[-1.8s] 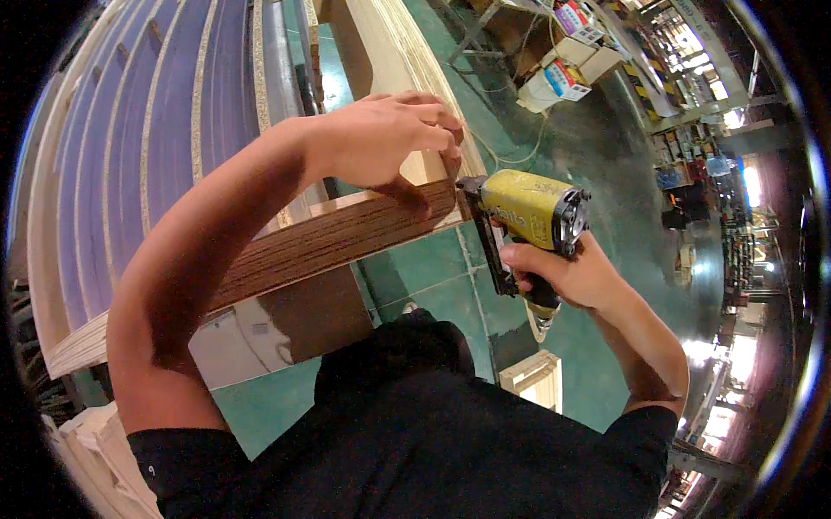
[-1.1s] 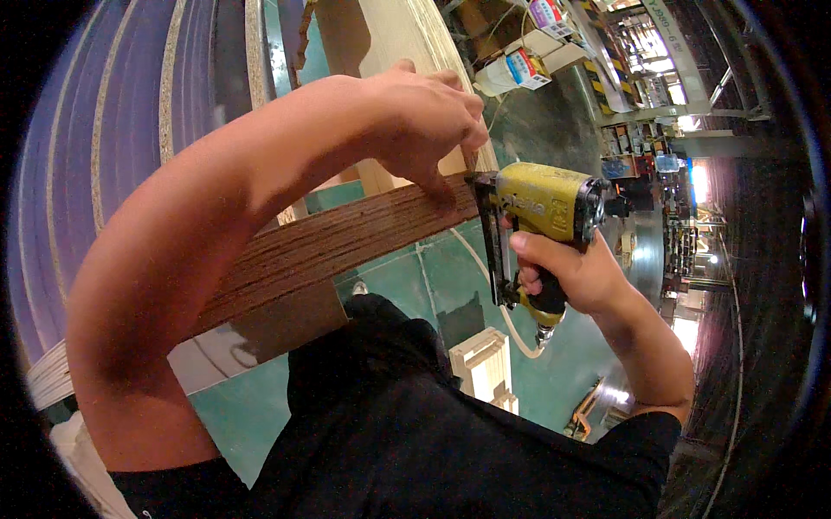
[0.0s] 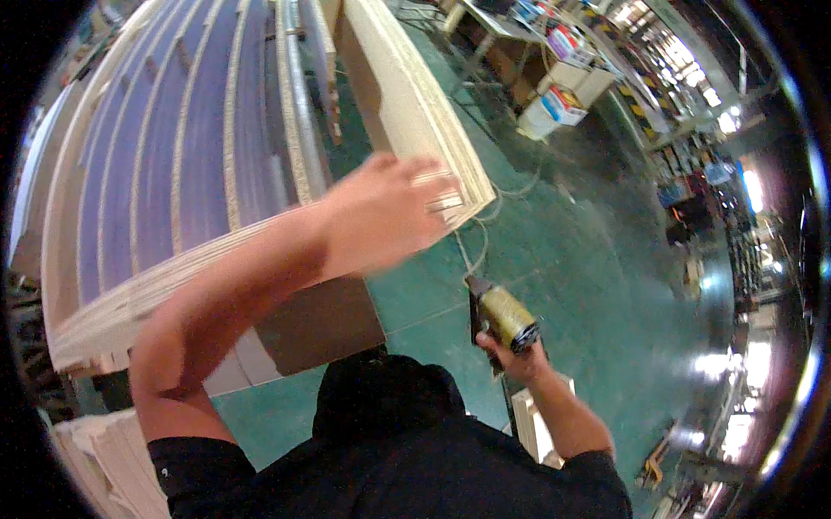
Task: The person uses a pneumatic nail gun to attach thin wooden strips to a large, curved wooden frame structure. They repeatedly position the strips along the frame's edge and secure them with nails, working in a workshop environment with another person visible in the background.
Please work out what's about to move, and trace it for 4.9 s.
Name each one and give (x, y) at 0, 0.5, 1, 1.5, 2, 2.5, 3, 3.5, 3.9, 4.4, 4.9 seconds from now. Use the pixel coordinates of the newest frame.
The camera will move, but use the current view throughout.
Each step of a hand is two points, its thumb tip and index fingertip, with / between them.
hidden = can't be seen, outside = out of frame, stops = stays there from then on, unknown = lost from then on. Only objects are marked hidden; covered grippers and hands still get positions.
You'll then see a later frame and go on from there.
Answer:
yellow pneumatic nail gun: (504, 317) (386, 421) (220, 483) (155, 429) (119, 424) (97, 431) (77, 418) (73, 413) (64, 386) (62, 384) (58, 381)
left hand: (415, 250)/(436, 230) (359, 430)/(374, 411) (193, 488)/(197, 481) (65, 364)/(48, 331) (64, 349)/(54, 336) (65, 346)/(65, 346) (63, 338)/(62, 341) stops
right hand: (472, 339)/(482, 327) (390, 425)/(376, 396) (243, 483)/(214, 452) (158, 450)/(154, 427) (115, 434)/(119, 412) (91, 425)/(96, 412) (71, 411)/(80, 401) (69, 410)/(77, 395) (61, 398)/(70, 381) (57, 390)/(70, 386) (54, 389)/(67, 381)

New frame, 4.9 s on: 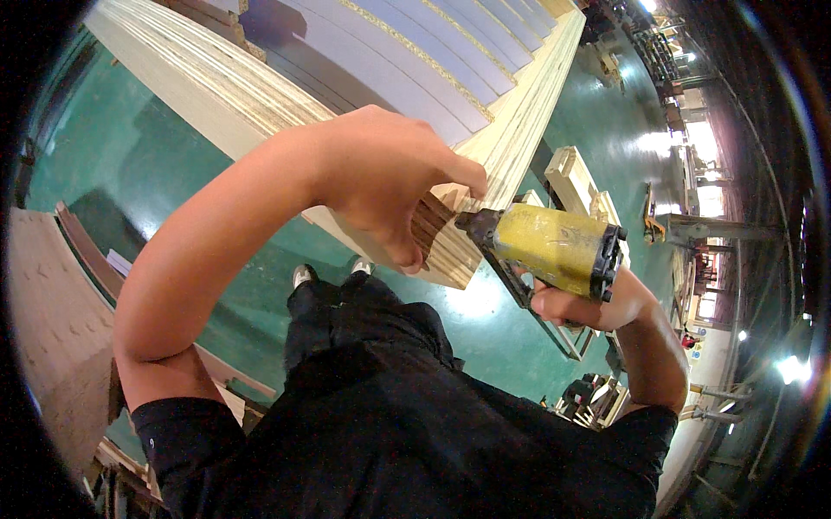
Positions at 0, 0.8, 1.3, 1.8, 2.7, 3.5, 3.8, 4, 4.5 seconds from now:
yellow pneumatic nail gun: (548, 249) (542, 308) (512, 271) (559, 233) (594, 103) (561, 28) (546, 7) outside outside
left hand: (399, 252)/(471, 194) (389, 264)/(454, 221) (587, 295)/(571, 274) (573, 235)/(568, 221) (597, 103)/(598, 98) (568, 29)/(563, 21) (551, 5)/(545, 1) outside outside
right hand: (534, 305)/(513, 265) (546, 353)/(525, 292) (507, 286)/(511, 270) (552, 250)/(548, 233) (595, 112)/(588, 107) (566, 38)/(561, 35) (551, 18)/(545, 14) (543, 7)/(538, 4) outside

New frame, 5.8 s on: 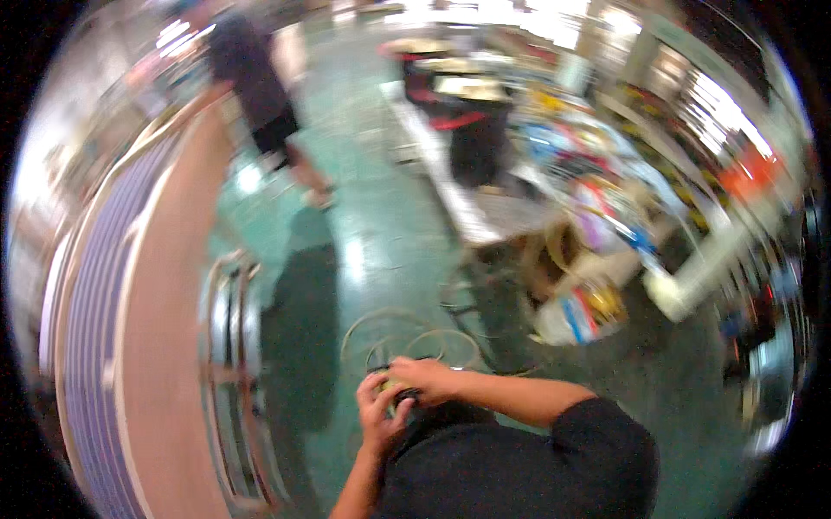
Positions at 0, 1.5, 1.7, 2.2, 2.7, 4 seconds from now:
yellow pneumatic nail gun: (396, 389) (192, 298) (162, 286) (128, 277) (104, 316) (104, 344)
left hand: (411, 398)/(402, 386) (125, 380)/(124, 369) (124, 376)/(125, 369) (112, 362)/(117, 361) (136, 398)/(114, 364) (138, 401)/(115, 365)
right hand: (412, 397)/(390, 376) (196, 324)/(195, 312) (167, 304)/(166, 298) (131, 290)/(137, 290) (109, 309)/(100, 320) (102, 335)/(108, 351)

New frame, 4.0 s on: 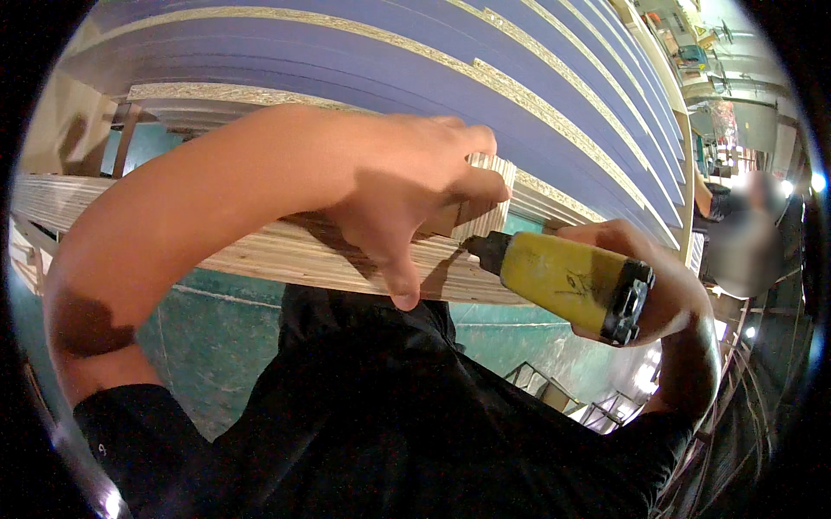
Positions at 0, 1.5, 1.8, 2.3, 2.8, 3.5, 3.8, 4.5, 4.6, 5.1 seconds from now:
yellow pneumatic nail gun: (564, 280) (678, 310) (670, 292) (669, 294) (670, 295) (660, 348) (578, 355) (454, 450) (452, 464) (423, 470)
left hand: (395, 285)/(496, 187) (607, 290)/(637, 241) (614, 296)/(644, 249) (610, 296)/(637, 251) (610, 297)/(638, 246) (608, 300)/(634, 273) (604, 289)/(623, 269) (603, 257)/(622, 228) (606, 258)/(625, 229) (596, 215)/(619, 200)
right hand: (580, 342)/(545, 278) (672, 332)/(669, 302) (665, 317)/(664, 282) (671, 322)/(660, 290) (673, 319)/(660, 290) (650, 364)/(645, 340) (561, 360)/(560, 353) (451, 442)/(444, 449) (451, 457)/(444, 463) (421, 465)/(415, 471)

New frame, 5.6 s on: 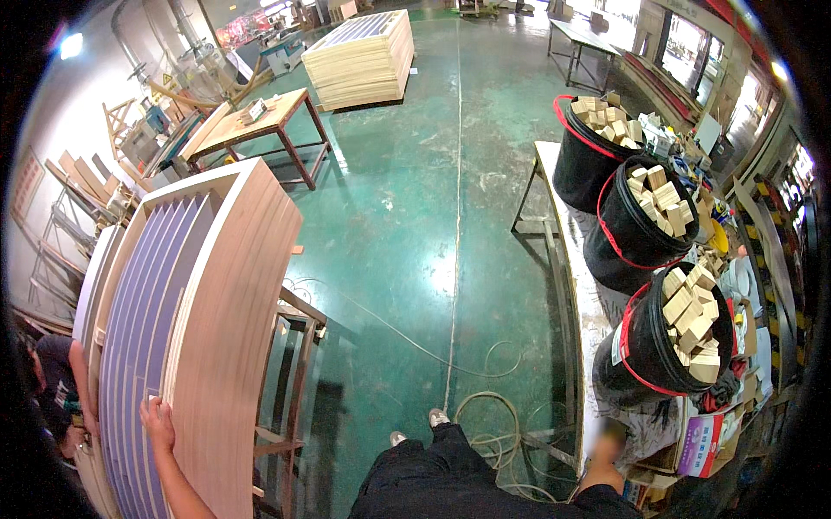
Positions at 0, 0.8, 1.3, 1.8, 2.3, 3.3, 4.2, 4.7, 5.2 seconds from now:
right hand: (598, 436)/(607, 441) (490, 416)/(496, 414) (467, 395)/(472, 395) (487, 424)/(495, 424) (483, 412)/(487, 414) (461, 437)/(467, 431) (469, 441)/(475, 434) (475, 439)/(479, 437) (469, 405)/(472, 410)

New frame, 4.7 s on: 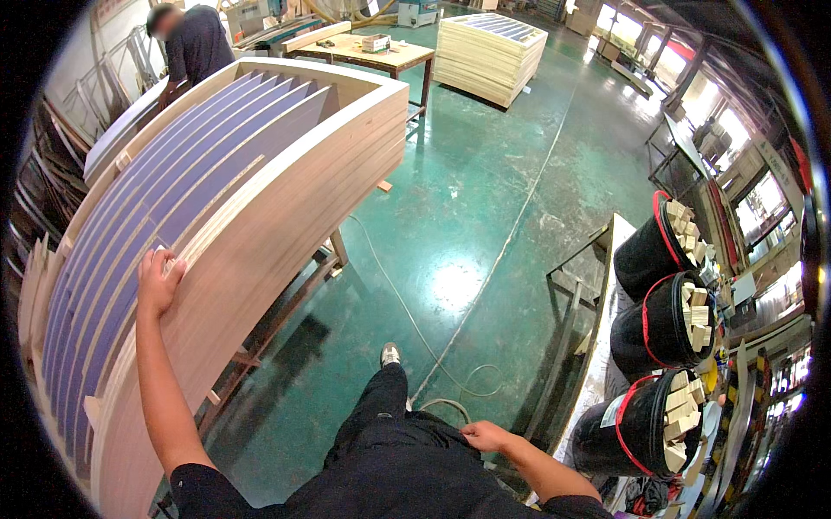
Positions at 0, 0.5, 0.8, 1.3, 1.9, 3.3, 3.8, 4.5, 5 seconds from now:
left hand: (181, 265)/(170, 258) (180, 266)/(170, 258) (179, 265)/(168, 257) (179, 265)/(169, 258) (179, 264)/(168, 258) (180, 262)/(171, 257) (188, 262)/(174, 254) (181, 265)/(170, 250) (110, 421)/(101, 411)
right hand: (458, 438)/(459, 438) (462, 405)/(460, 411) (453, 410)/(450, 413) (466, 422)/(466, 425) (472, 436)/(468, 434) (462, 428)/(462, 423) (457, 418)/(457, 414) (359, 410)/(362, 404) unknown

